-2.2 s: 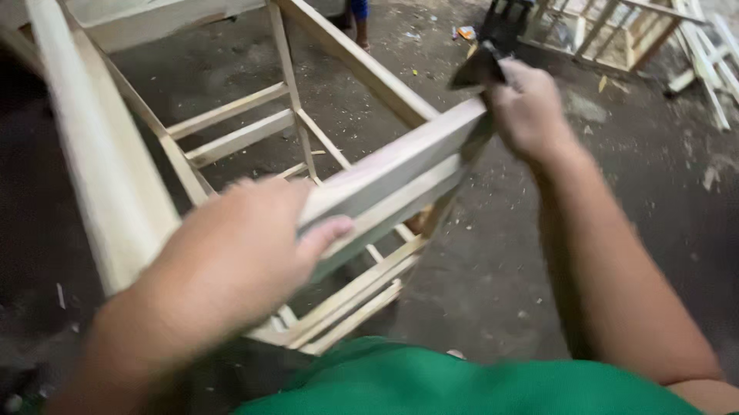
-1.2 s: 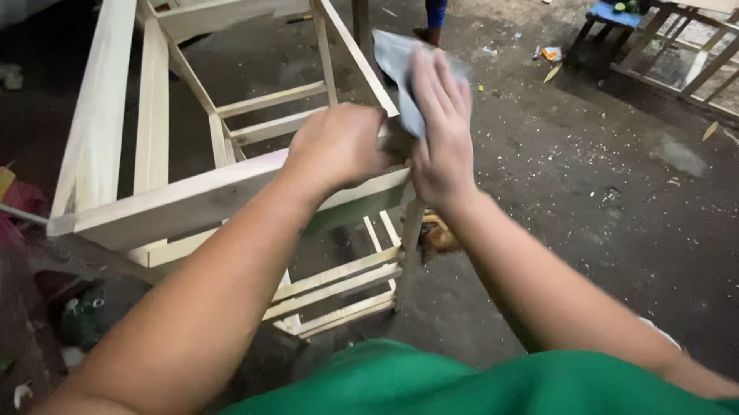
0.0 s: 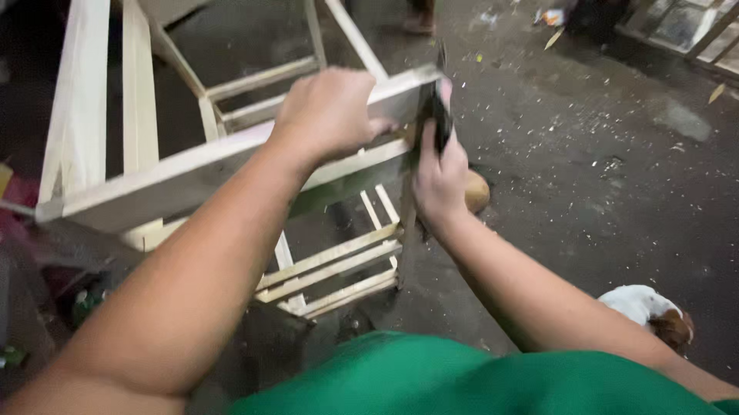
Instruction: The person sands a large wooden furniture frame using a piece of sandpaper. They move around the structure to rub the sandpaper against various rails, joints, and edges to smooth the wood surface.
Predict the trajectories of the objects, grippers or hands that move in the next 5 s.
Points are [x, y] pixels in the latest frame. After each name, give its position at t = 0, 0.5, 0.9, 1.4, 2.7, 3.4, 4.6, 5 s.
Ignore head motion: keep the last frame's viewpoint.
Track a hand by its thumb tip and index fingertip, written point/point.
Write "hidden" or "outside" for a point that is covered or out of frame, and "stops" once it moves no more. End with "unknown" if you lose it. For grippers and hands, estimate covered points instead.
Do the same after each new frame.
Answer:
gray sandpaper sheet: [440, 110] [430, 69] [438, 76] [444, 91] [441, 93] [431, 178] [428, 105] [408, 80]
wooden furniture frame: [260, 144] [252, 149] [249, 155] [250, 155] [253, 159] [245, 159] [236, 164] [230, 164]
left hand: [395, 131]/[366, 105] [386, 134]/[360, 108] [392, 139]/[364, 110] [392, 136]/[362, 111] [389, 135]/[359, 110] [388, 128]/[365, 103] [390, 133]/[362, 106] [373, 131]/[361, 108]
right hand: [430, 124]/[437, 89] [427, 87]/[436, 47] [431, 111]/[432, 89] [431, 125]/[441, 90] [430, 129]/[412, 132] [420, 170]/[421, 154] [411, 136]/[432, 90] [415, 126]/[410, 72]

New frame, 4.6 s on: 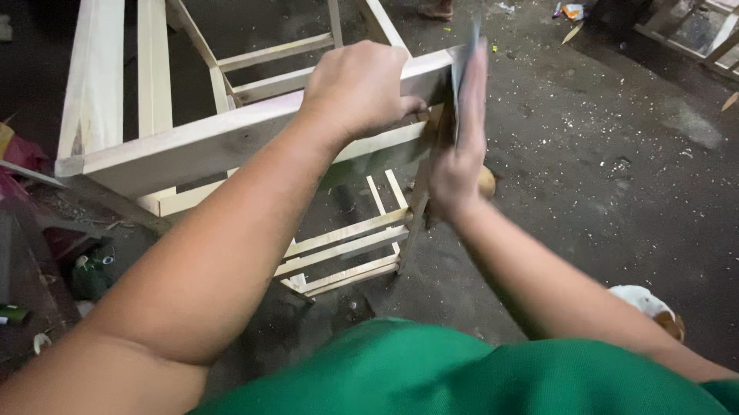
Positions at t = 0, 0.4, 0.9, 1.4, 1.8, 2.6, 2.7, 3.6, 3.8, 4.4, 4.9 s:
gray sandpaper sheet: [463, 81] [445, 54] outside outside [348, 98] [154, 146] [223, 138] [157, 155] [282, 121] [185, 151] [196, 143]
wooden furniture frame: [277, 124] [270, 124] [254, 170] [254, 170] [254, 170] [291, 153] [278, 165] [299, 175] [281, 180] [292, 171] [310, 169]
left hand: [420, 108]/[393, 79] [403, 106]/[391, 81] [403, 24]/[412, 4] outside [360, 124]/[384, 57] [220, 176]/[203, 106] [256, 144]/[262, 104] [221, 169]/[202, 110] [311, 139]/[312, 87] [215, 171]/[227, 116] [238, 164]/[239, 107]
right hand: [442, 113]/[470, 65] [446, 103]/[450, 45] outside outside/[399, 7] outside [377, 34]/[400, 72] [375, 35]/[400, 68] [390, 32]/[398, 58] [387, 30]/[398, 59] [380, 42]/[395, 70] [384, 44]/[394, 68]

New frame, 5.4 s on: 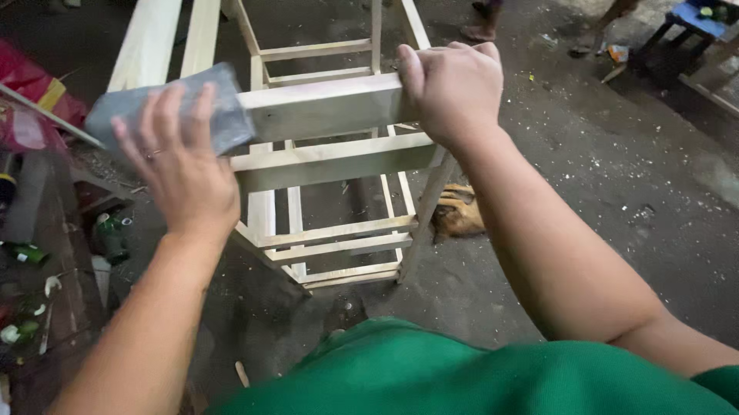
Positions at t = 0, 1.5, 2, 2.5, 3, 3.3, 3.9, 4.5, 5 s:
gray sandpaper sheet: [171, 118] [129, 116] [111, 158] [88, 94] [132, 118] [108, 87] [132, 113] [96, 85] [105, 74]
wooden furniture frame: [318, 138] [299, 138] [294, 137] [285, 140] [290, 138] stops
left hand: [213, 146]/[207, 86] [189, 140]/[174, 91] [118, 152]/[135, 182] [132, 141]/[99, 107] [179, 154]/[148, 105] [130, 99]/[90, 68] [171, 143]/[134, 104] [122, 94]/[101, 73] [104, 80]/[89, 58]

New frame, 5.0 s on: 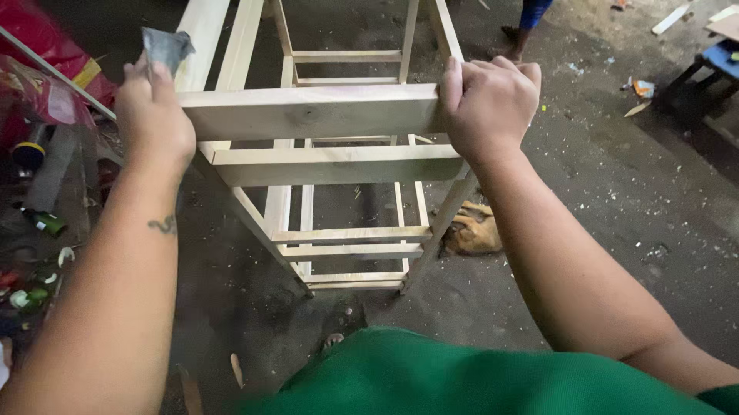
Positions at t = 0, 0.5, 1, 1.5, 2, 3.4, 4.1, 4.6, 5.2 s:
gray sandpaper sheet: [164, 55] [167, 56] [176, 89] [191, 94] [159, 88] [160, 85] [243, 102] [235, 98] [141, 79]
left hand: [162, 61]/[151, 39] [172, 73]/[167, 54] [209, 100]/[180, 63] [240, 130]/[215, 82] [204, 110]/[197, 66] [202, 96]/[199, 81] [281, 151]/[284, 99] [271, 142]/[274, 91] [199, 99]/[194, 64]

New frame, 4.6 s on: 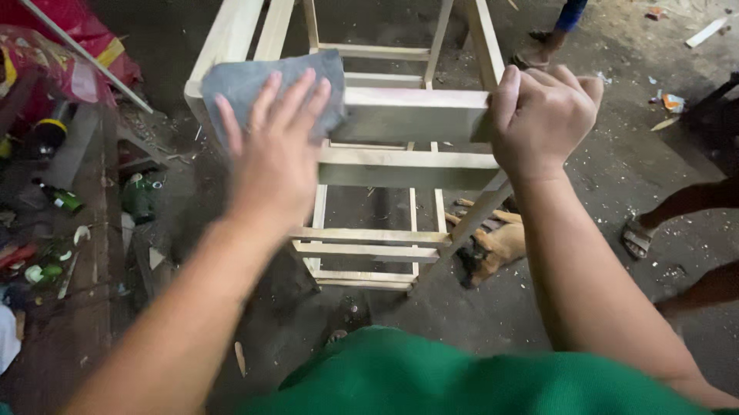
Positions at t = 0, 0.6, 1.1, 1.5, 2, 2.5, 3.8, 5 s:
gray sandpaper sheet: [274, 98] [181, 75] [178, 80] [186, 70] [296, 102] [472, 104] [530, 111] [413, 117]
wooden furniture frame: [367, 144] [365, 142] [366, 143] [366, 140] [364, 140] [384, 147] [360, 142] [364, 144]
left hand: [306, 145]/[313, 93] [236, 98]/[233, 60] [228, 101]/[227, 67] [224, 86]/[221, 57] [319, 126]/[337, 98] [434, 53]/[438, 38] [362, 81]/[348, 97] [399, 164]/[376, 86]
right hand: [517, 77]/[503, 101] [519, 80]/[507, 101] [519, 79]/[505, 98] [520, 78]/[506, 98] [519, 76]/[504, 93] [489, 86]/[486, 68] [516, 134]/[509, 76] [388, 170]/[391, 86]

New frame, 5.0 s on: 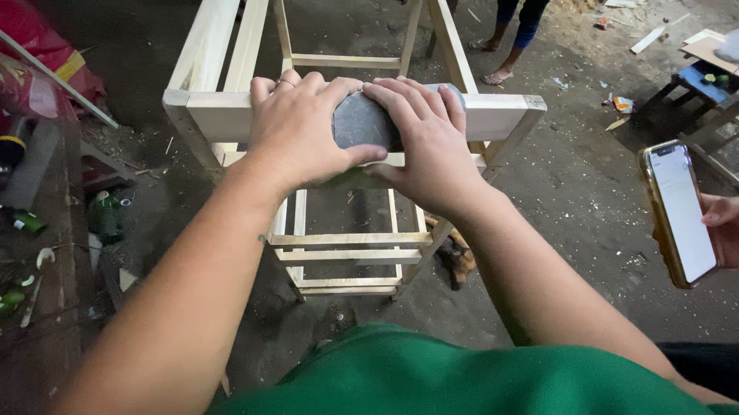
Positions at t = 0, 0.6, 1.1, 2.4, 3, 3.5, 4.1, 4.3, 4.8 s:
gray sandpaper sheet: [393, 118] [406, 112] [388, 112] [469, 104] [461, 101] [416, 101] [487, 96] [498, 93] [536, 83]
left hand: [381, 163]/[356, 90] [338, 140]/[357, 46] [322, 133]/[334, 28] [349, 138]/[334, 30] stops
right hand: [371, 169]/[371, 88] [361, 159]/[378, 80] [371, 140]/[353, 86] [456, 107]/[444, 81] [452, 120]/[428, 77] [397, 147]/[379, 112] [497, 113]/[474, 82] [532, 105]/[510, 91] [536, 107]/[524, 110]

